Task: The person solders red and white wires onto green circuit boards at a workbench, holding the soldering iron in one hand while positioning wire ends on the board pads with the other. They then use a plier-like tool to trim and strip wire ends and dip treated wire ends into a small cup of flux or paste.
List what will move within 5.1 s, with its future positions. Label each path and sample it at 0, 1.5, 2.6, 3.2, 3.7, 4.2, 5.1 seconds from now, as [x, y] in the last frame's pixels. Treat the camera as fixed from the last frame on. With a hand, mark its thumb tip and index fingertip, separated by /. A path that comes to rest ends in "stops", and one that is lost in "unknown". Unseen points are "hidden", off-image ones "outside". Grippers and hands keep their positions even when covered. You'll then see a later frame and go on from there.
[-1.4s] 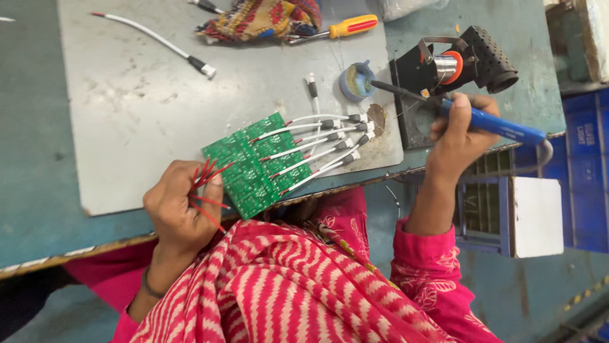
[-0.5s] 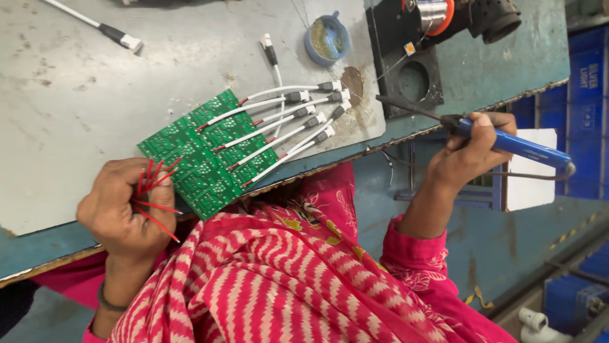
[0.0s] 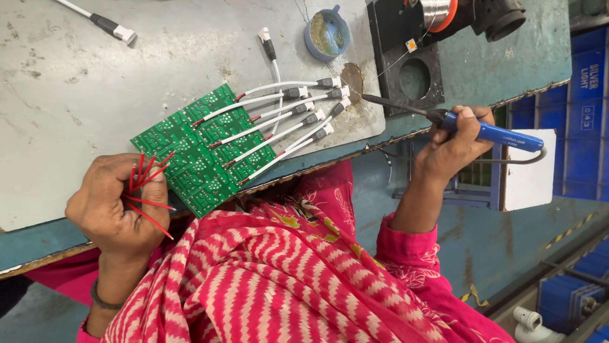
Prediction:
blue soldering iron: [461, 125] [438, 82] [275, 97] [283, 97] [275, 99] [282, 104] [283, 101]
bunch of red wires: [135, 188] [116, 188] [117, 156] stops
left hand: [156, 164]/[142, 173] [129, 172]/[112, 165] [126, 152]/[118, 148] stops
right hand: [470, 112]/[467, 115] [481, 83]/[444, 80] [249, 87]/[271, 87] [264, 88]/[282, 76] [253, 95]/[272, 90] [265, 99]/[282, 86] [273, 94]/[288, 85]

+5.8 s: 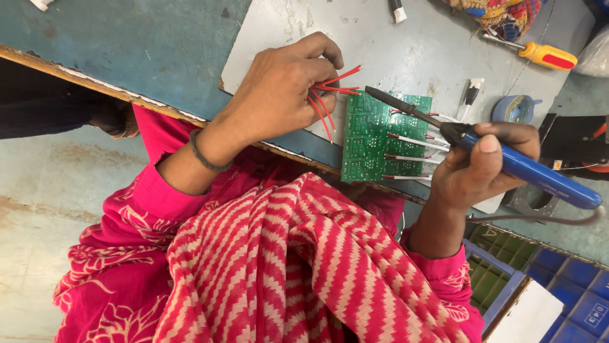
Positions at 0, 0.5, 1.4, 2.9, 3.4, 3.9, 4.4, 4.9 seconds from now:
blue soldering iron: [483, 147] [466, 148] [458, 156] [499, 171] [511, 182] [470, 159] [459, 153] [450, 166]
right hand: [496, 139]/[493, 136] [477, 141]/[472, 138] [461, 150]/[467, 146] [511, 167]/[513, 164] [531, 184]/[528, 170] [481, 158]/[476, 147] [463, 145]/[457, 137] [440, 157]/[446, 148]

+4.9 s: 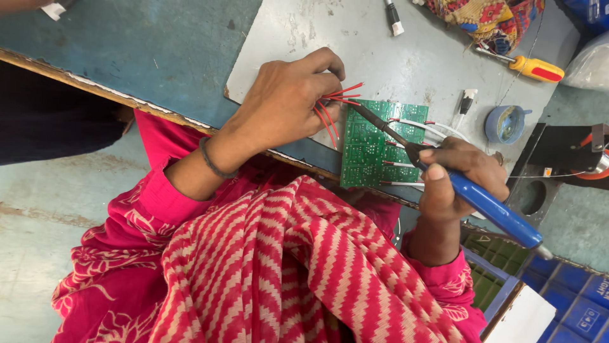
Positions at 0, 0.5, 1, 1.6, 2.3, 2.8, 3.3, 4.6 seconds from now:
blue soldering iron: [445, 173] [468, 165] [459, 162] [468, 167] [529, 204] [554, 255] [542, 284] [522, 253]
bunch of red wires: [328, 100] [329, 100] [328, 100] [328, 100] [325, 100] [323, 96] [311, 92] [277, 76]
left hand: [340, 109]/[332, 96] [342, 112]/[332, 96] [341, 111]/[332, 97] [341, 110]/[332, 96] [340, 108]/[331, 96] [333, 101]/[330, 89] [321, 96]/[320, 82] [294, 84]/[284, 80]
right hand: [436, 165]/[441, 156] [477, 160]/[490, 155] [464, 156]/[465, 149] [476, 161]/[496, 157] [549, 208]/[547, 191] [578, 273]/[570, 251] [553, 294]/[557, 277] [536, 252]/[532, 248]

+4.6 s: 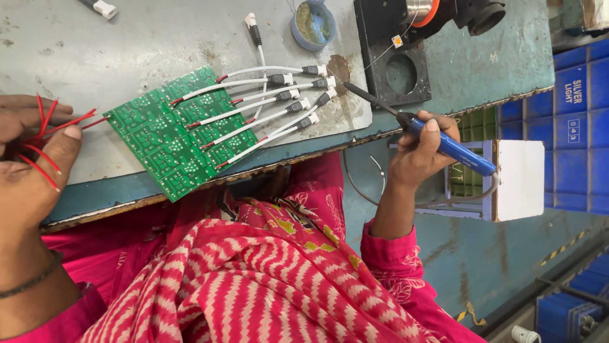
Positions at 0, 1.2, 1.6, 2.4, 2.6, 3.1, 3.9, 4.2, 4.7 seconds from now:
blue soldering iron: [425, 131] [440, 109] [380, 76] [285, 110] [275, 111] [281, 116] [277, 120] [271, 125] [282, 124]
bunch of red wires: [40, 138] [53, 155] [74, 147] [94, 151] [97, 151] stops
left hand: [71, 133]/[58, 135] [65, 145]/[56, 137] [90, 149]/[79, 143] [115, 158]/[109, 141] stops
right hand: [433, 123]/[431, 120] [461, 106]/[443, 110] [409, 73]/[385, 82] [284, 100]/[287, 88] [274, 104]/[279, 91] [274, 110]/[278, 106] [269, 113]/[274, 109] [260, 119]/[270, 113] [273, 120]/[281, 104]

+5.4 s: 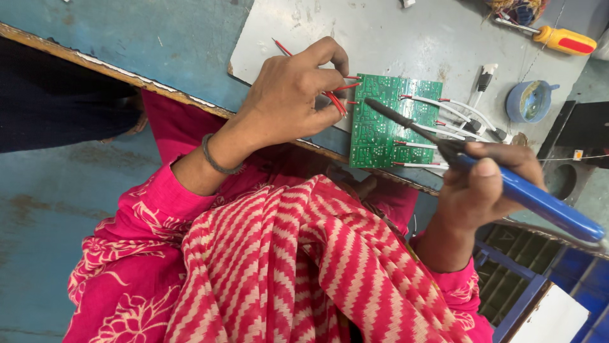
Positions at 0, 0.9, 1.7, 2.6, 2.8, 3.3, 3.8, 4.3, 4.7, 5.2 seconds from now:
blue soldering iron: [483, 169] [483, 166] [485, 168] [514, 204] [510, 205] [499, 207] [474, 197] [465, 195] [459, 189] [450, 202]
bunch of red wires: [330, 94] [330, 95] [332, 95] [306, 70] [322, 117] [318, 128] [327, 128] stops
left hand: [337, 105]/[333, 95] [338, 105]/[333, 96] [338, 105]/[332, 94] [312, 70]/[331, 52] [335, 114]/[344, 91] [337, 131]/[335, 123] [338, 129]/[331, 123] stops
right hand: [490, 162]/[494, 153] [490, 161]/[493, 151] [493, 163]/[491, 154] [531, 207]/[531, 196] [538, 208]/[528, 197] [520, 207]/[515, 198] [481, 190]/[484, 185] [468, 185]/[460, 178] [461, 180]/[456, 173] [447, 192]/[455, 184]

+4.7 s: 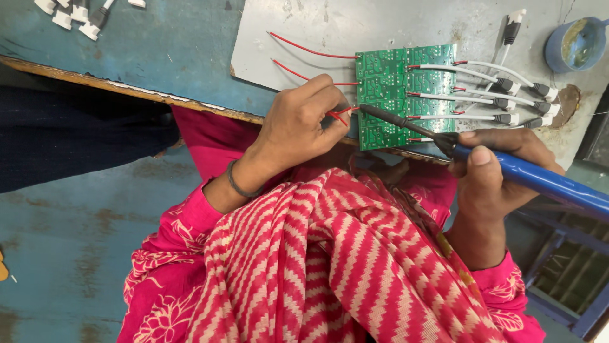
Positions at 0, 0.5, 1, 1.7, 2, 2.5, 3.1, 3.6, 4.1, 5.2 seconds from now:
blue soldering iron: [483, 158] [472, 174] [594, 186] outside outside outside outside outside [577, 192] [503, 177]
bunch of red wires: [337, 114] [338, 114] [337, 114] [311, 115] [313, 115] [311, 110] [323, 74] [251, 27] [321, 132] [322, 130]
left hand: [343, 116]/[337, 111] [346, 117]/[336, 111] [344, 116]/[335, 110] [333, 107]/[323, 110] [332, 109]/[324, 110] [331, 113]/[326, 104] [329, 82]/[316, 93] [277, 41]/[292, 43] [338, 127]/[335, 109] [340, 129]/[333, 122]
right hand: [482, 148]/[480, 141] [466, 163]/[478, 154] outside outside outside outside outside outside outside/[593, 180] [517, 171]/[511, 161]

